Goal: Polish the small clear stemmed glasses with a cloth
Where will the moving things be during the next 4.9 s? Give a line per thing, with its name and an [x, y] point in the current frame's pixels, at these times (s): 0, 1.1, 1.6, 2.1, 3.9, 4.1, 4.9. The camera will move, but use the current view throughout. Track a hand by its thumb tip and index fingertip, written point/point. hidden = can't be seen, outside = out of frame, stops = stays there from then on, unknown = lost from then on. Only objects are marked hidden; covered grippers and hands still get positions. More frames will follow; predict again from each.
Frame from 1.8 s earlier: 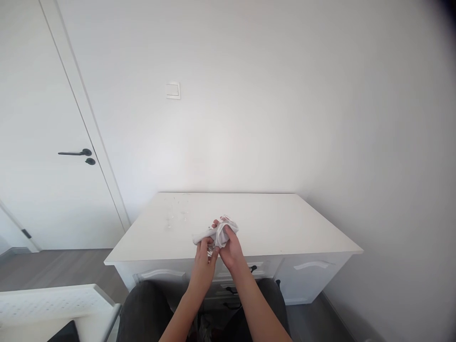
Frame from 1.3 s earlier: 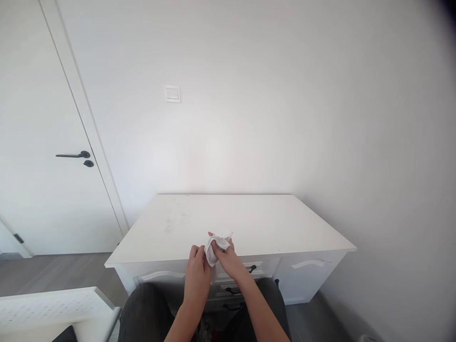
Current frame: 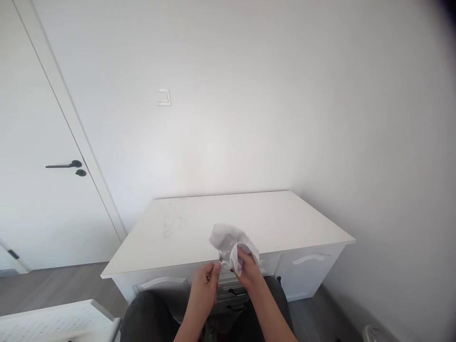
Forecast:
light grey polishing cloth: [234, 245] [227, 253] [222, 265] [205, 315] [243, 268] [233, 301] [230, 294]
small clear stemmed glass: [227, 252] [221, 256] [227, 251] [209, 271] [200, 275] [213, 289] [206, 255]
left hand: [221, 262]/[219, 280] [217, 270]/[211, 286] [220, 283]/[219, 271] [220, 264]/[218, 265] [189, 275]/[193, 267] [209, 285]/[212, 277] [211, 245]/[213, 250]
right hand: [239, 245]/[229, 245] [221, 262]/[226, 253] unknown

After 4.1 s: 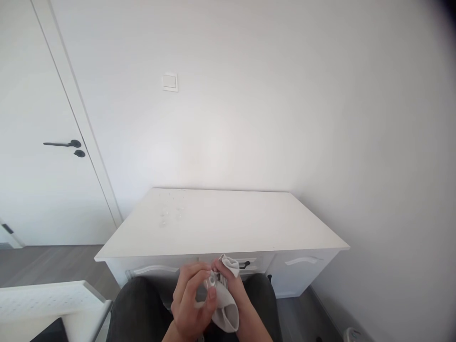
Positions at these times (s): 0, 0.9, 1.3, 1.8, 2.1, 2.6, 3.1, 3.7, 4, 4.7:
light grey polishing cloth: [225, 296] [224, 289] [221, 292] [226, 280] [239, 244] [238, 225] [249, 233] stops
small clear stemmed glass: [207, 284] [203, 249] [203, 253] [235, 230] [245, 223] [241, 207] stops
small clear stemmed glass: [163, 219] [163, 219] [163, 219] [163, 219] [163, 219] [163, 219] [163, 219] [163, 219] [161, 221] [188, 225]
left hand: [203, 278]/[207, 271] [209, 239]/[210, 245] [204, 240]/[209, 245] [233, 266]/[238, 260] [188, 228]/[187, 235] [184, 235]/[182, 231] [183, 235]/[182, 230] [177, 230]/[174, 226] [169, 224]/[162, 220] [194, 236]/[192, 231]
right hand: [219, 260]/[221, 270] [222, 248]/[220, 262] [224, 250]/[217, 262] [218, 268]/[213, 266] [239, 234]/[237, 237] [235, 220]/[238, 219] [248, 232]/[250, 233] [252, 235]/[253, 238] stops

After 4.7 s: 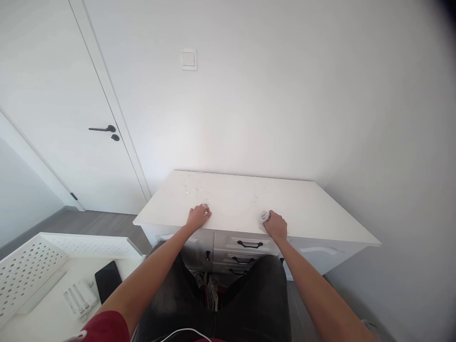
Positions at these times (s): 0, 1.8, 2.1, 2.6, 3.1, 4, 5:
light grey polishing cloth: [265, 217] [237, 226] [244, 216] [242, 221] stops
small clear stemmed glass: [205, 202] [214, 206] stops
black smartphone: [108, 281] [108, 281] [108, 281] [106, 279] [101, 280] [136, 271] [134, 278]
left hand: [211, 214]/[209, 209] [178, 234]/[177, 233] [117, 264]/[106, 266] [115, 269]/[106, 272] [108, 264]/[104, 265] [98, 252]/[143, 247] [103, 249]/[122, 242]
right hand: [268, 218]/[268, 220] [242, 223]/[246, 222] [245, 222]/[250, 218] [255, 238]/[261, 234] [265, 266]/[269, 266] [129, 298]/[137, 277] [141, 296]/[144, 277]

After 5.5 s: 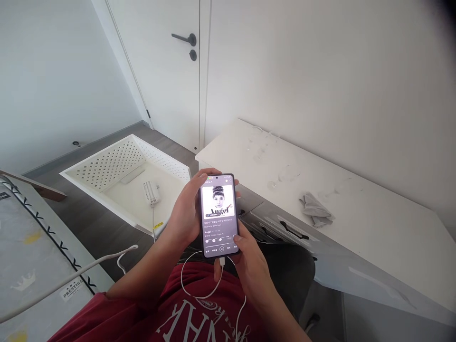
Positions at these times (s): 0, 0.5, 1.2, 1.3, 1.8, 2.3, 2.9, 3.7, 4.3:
black smartphone: [219, 216] [219, 217] [216, 216] [217, 217] [237, 207] [236, 205] [235, 205] [233, 207] [231, 208]
left hand: [210, 174]/[221, 173] [215, 176]/[217, 177] [201, 170]/[210, 176] [202, 169]/[211, 177] [227, 217]/[222, 171] [235, 232]/[220, 169] [223, 224]/[220, 170] [214, 205]/[213, 166] [216, 203]/[225, 183]

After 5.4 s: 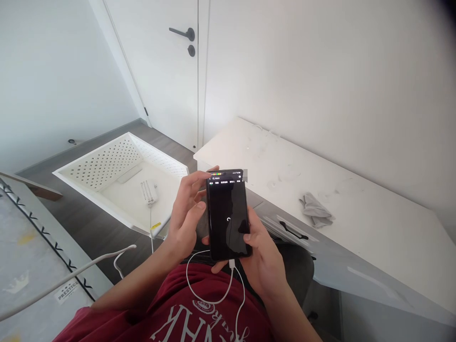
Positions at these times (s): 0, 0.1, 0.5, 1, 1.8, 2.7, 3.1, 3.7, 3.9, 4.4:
right hand: [241, 234]/[228, 203] [241, 234]/[229, 203] [241, 233]/[227, 201] [241, 231]/[228, 203] [241, 230]/[228, 200] [240, 230]/[229, 202] [241, 228]/[228, 203] [235, 221]/[230, 202] stops

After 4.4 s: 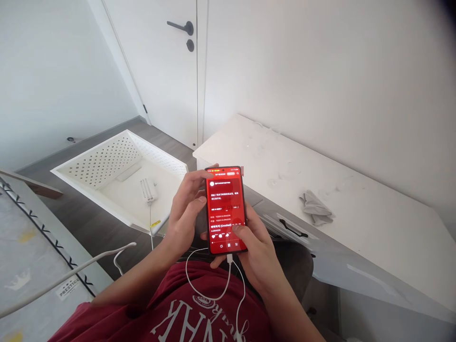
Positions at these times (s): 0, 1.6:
black smartphone: [227, 210] [200, 204]
left hand: [207, 194]/[211, 179] [175, 174]/[211, 177]

